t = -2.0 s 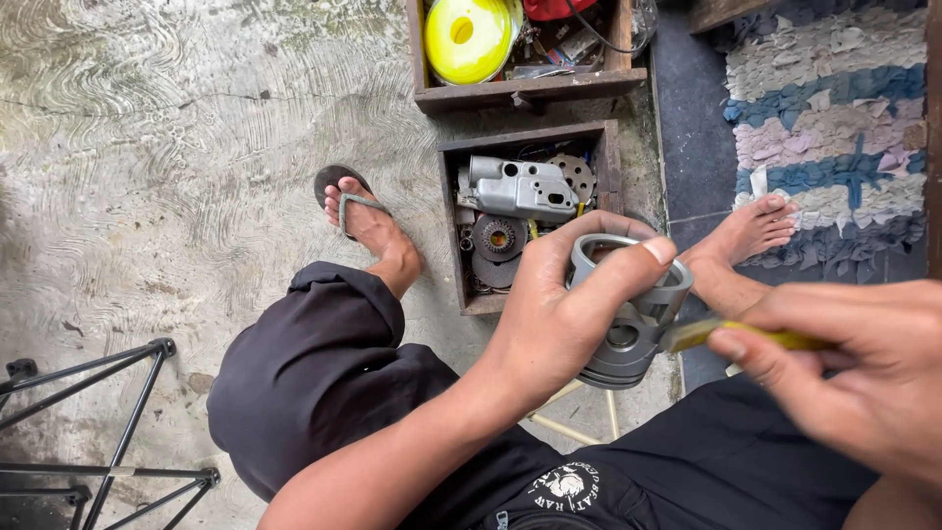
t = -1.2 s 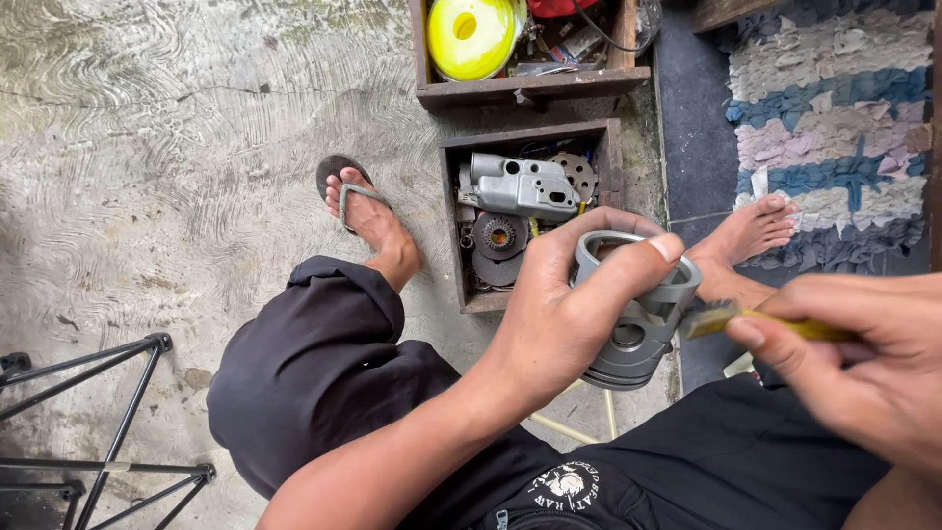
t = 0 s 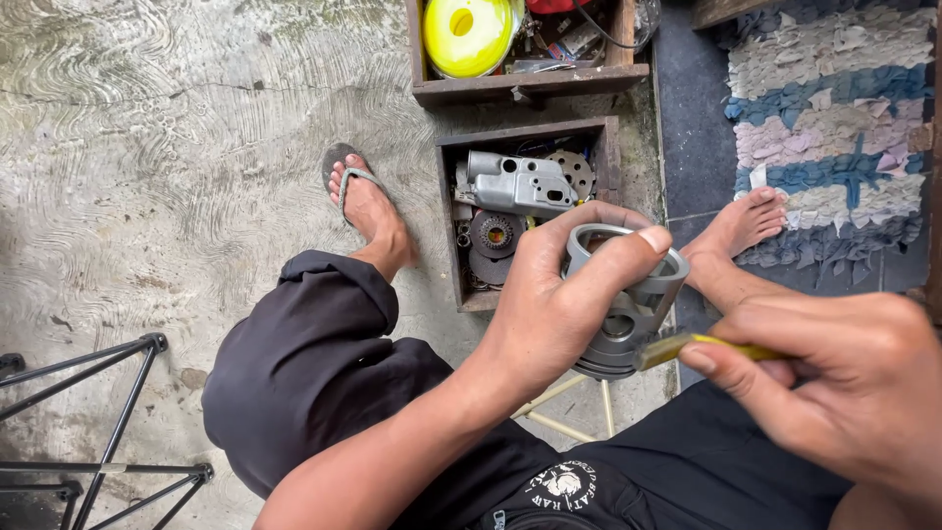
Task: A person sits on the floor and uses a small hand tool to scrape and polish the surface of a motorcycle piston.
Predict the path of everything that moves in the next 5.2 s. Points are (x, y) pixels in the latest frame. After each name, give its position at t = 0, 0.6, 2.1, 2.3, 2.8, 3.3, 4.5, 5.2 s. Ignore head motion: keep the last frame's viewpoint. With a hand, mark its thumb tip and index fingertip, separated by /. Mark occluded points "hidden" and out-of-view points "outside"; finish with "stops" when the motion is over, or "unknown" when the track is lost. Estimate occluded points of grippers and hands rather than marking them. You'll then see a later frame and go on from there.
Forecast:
gray metal piston: (624, 302) (627, 298) (661, 240) (672, 229) (751, 362) (693, 300) (627, 271) (624, 268)
small yellow-handled brush: (718, 347) (738, 331) (775, 267) (788, 242) (877, 290) (873, 285) (728, 303) (705, 337)
left hand: (647, 243)/(659, 246) (651, 237)/(663, 238) (619, 206)/(641, 177) (602, 206)/(632, 178) (703, 339)/(752, 289) (695, 315)/(696, 214) (628, 223)/(645, 198) (629, 221)/(650, 200)
right hand: (701, 356)/(719, 372) (716, 337)/(723, 350) (692, 341)/(757, 205) (662, 311)/(729, 196) (819, 426)/(769, 277) (859, 318)/(847, 240) (696, 313)/(693, 318) (672, 349)/(691, 368)

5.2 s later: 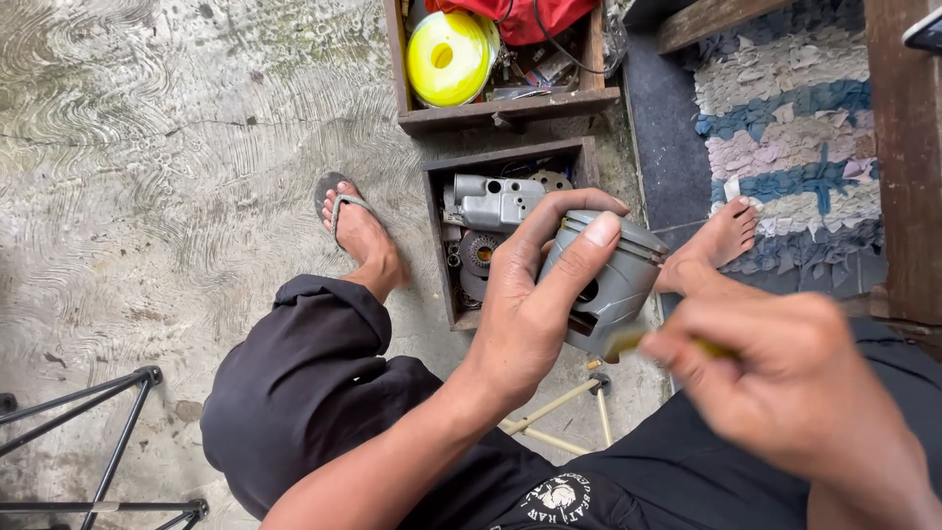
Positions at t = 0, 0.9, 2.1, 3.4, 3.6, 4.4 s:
gray metal piston: (602, 280) (609, 281) (619, 294) (618, 291) (621, 292) (607, 289)
small yellow-handled brush: (686, 343) (725, 320) (743, 315) (739, 314) (758, 294) (744, 313)
left hand: (603, 235)/(624, 215) (622, 241)/(636, 202) (596, 227)/(661, 244) (608, 229)/(661, 243) (613, 233)/(659, 245) (637, 263)/(634, 217)
right hand: (655, 356)/(674, 373) (684, 333)/(689, 343) (698, 323)/(703, 334) (692, 323)/(704, 341) (718, 288)/(724, 310) (703, 312)/(708, 329)

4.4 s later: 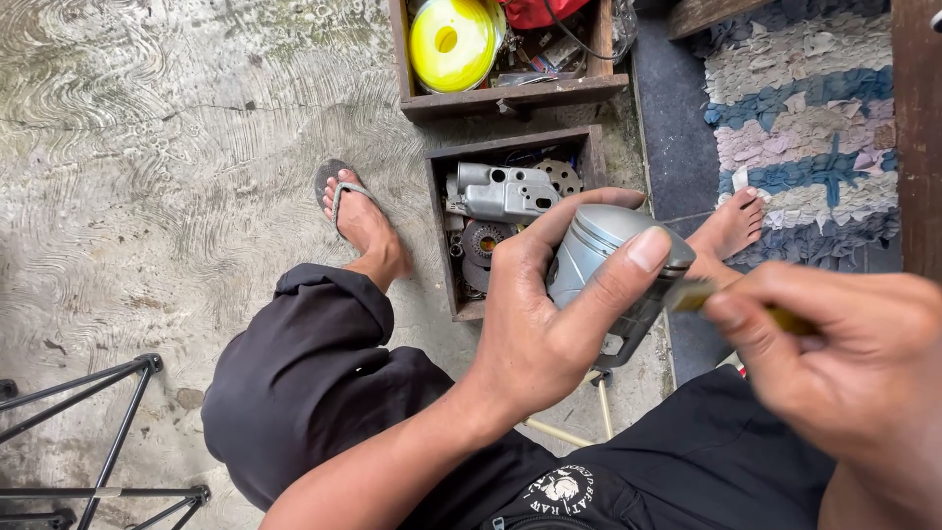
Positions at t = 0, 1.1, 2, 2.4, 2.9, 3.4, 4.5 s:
small yellow-handled brush: (754, 308) (727, 336) (743, 318) (737, 322) (705, 339) (712, 328) (707, 331)
left hand: (647, 256)/(643, 209) (601, 228)/(678, 240) (617, 230)/(669, 243) (631, 240)/(644, 243) (648, 266)/(651, 234) (628, 235)/(641, 243) (644, 245)/(650, 243)
right hand: (711, 306)/(715, 324) (694, 343)/(698, 343) (698, 323)/(702, 336) (699, 329)/(695, 331) (680, 352)/(683, 353) (692, 334)/(702, 340) (683, 344)/(690, 343)

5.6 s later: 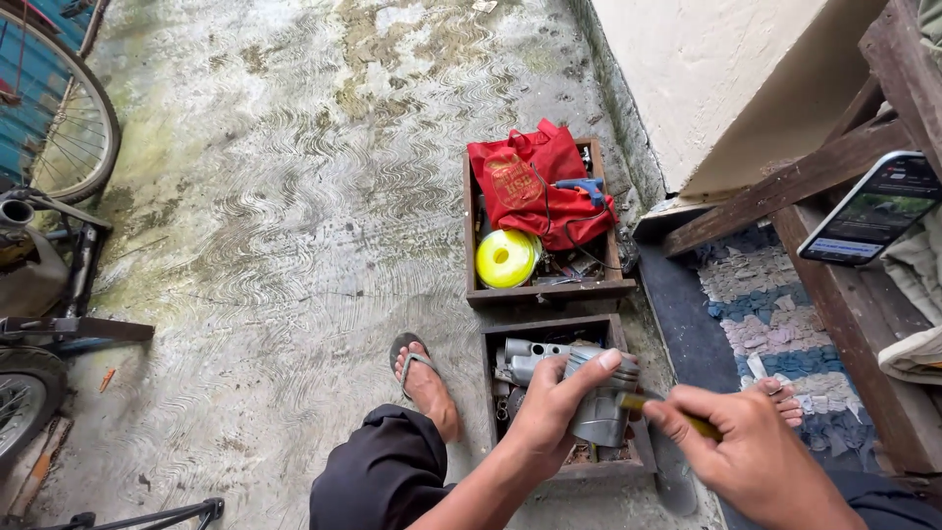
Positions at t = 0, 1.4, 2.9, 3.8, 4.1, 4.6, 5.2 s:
gray metal piston: (603, 395) (572, 368) (579, 378) stops
small yellow-handled brush: (670, 415) (644, 417) (665, 400) (672, 391) (672, 391) (664, 395) (667, 399)
left hand: (608, 361)/(626, 369) (565, 331)/(609, 343) (566, 339)/(616, 350) stops
right hand: (657, 416)/(671, 442) (620, 422)/(647, 440) (641, 410)/(645, 416) (647, 393)/(654, 396) (645, 398)/(653, 412) (639, 402)/(655, 421) (643, 408)/(646, 416)

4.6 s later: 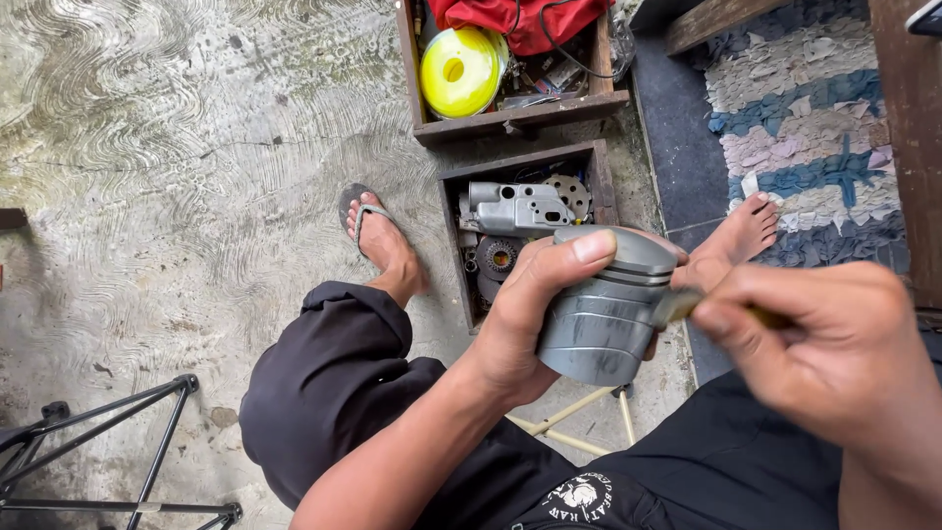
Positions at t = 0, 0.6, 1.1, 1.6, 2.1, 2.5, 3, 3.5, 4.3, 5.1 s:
gray metal piston: (606, 305) (609, 307) (610, 308) (610, 303) (611, 288) (620, 286) (613, 286) (632, 307) (624, 276) (618, 278)
small yellow-handled brush: (733, 309) (736, 313) (742, 317) (764, 295) (764, 296) (730, 313) (721, 316) (753, 267) (724, 316) (739, 275)
left hand: (590, 248)/(670, 256) (598, 252)/(674, 259) (613, 269)/(660, 262) (668, 354)/(656, 257) (674, 344)/(634, 231) (676, 330)/(615, 222) (648, 328)/(606, 220) (676, 351)/(627, 228) (651, 308)/(592, 200) (649, 290)/(606, 205)
right hand: (693, 322)/(711, 344) (696, 328)/(696, 335) (705, 323)/(714, 338) (716, 291)/(718, 297) (723, 292)/(729, 310) (701, 316)/(709, 314) (694, 321)/(700, 324) (712, 259)/(714, 257) (691, 318)/(702, 320) (723, 269)/(714, 284)

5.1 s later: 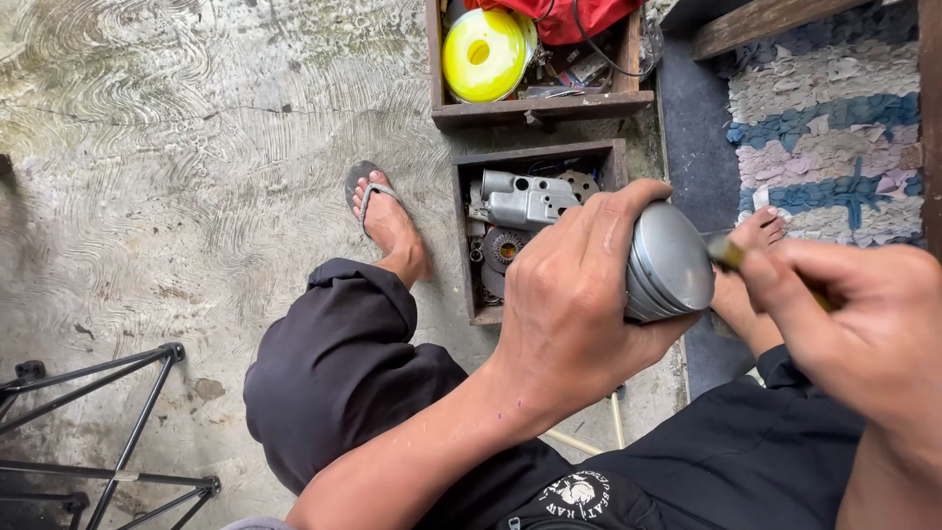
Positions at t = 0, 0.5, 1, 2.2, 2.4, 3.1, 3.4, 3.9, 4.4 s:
gray metal piston: (662, 265) (655, 258) (653, 255) (662, 259) (660, 256) (670, 269) (671, 274) (680, 293) (682, 300)
small yellow-handled brush: (774, 274) (758, 297) (756, 304) (745, 269) (738, 282) (759, 265) (752, 293) (761, 280) (761, 277)
left hand: (691, 280)/(661, 187) (670, 281)/(648, 182) (668, 285)/(644, 183) (674, 284)/(672, 189) (677, 285)/(670, 187) (679, 295)/(685, 199) (687, 298)/(686, 200) (676, 301)/(698, 213) (670, 293)/(700, 222)
right hand: (758, 266)/(746, 281) (731, 298)/(727, 333) (727, 301)/(741, 336) (732, 265)/(718, 312) (726, 283)/(704, 311) (735, 282)/(743, 293) (737, 295)/(725, 311) (738, 294)/(739, 294) (748, 290)/(742, 275)

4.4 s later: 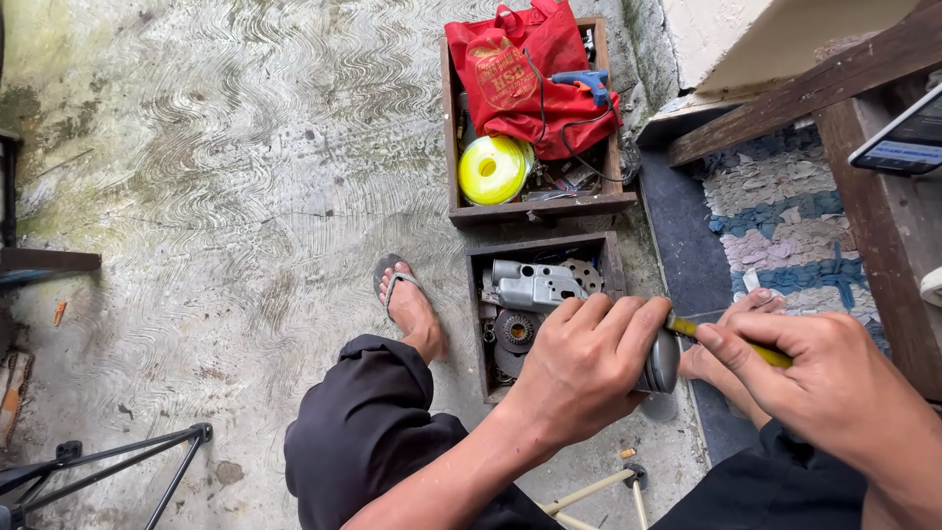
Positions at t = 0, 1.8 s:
left hand: (647, 356)/(662, 295) (663, 376)/(664, 295)
right hand: (720, 355)/(715, 342) (699, 362)/(714, 340)

